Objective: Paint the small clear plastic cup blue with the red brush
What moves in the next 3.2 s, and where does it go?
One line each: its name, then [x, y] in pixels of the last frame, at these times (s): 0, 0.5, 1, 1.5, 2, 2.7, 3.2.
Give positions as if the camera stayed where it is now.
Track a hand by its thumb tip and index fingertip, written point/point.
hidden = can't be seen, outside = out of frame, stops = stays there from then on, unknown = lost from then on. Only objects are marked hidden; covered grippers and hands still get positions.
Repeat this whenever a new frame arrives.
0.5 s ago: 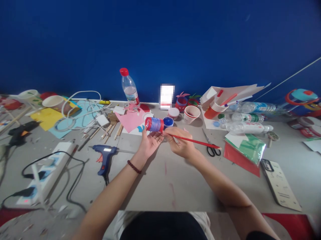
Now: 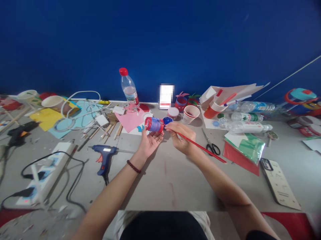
long red paintbrush: [196, 145] [188, 143] [193, 146] [192, 139] [193, 142] [191, 150] [193, 144]
right hand: [171, 130]/[166, 130] [166, 135]/[161, 137] [169, 132]/[164, 133] [166, 132]/[161, 135] stops

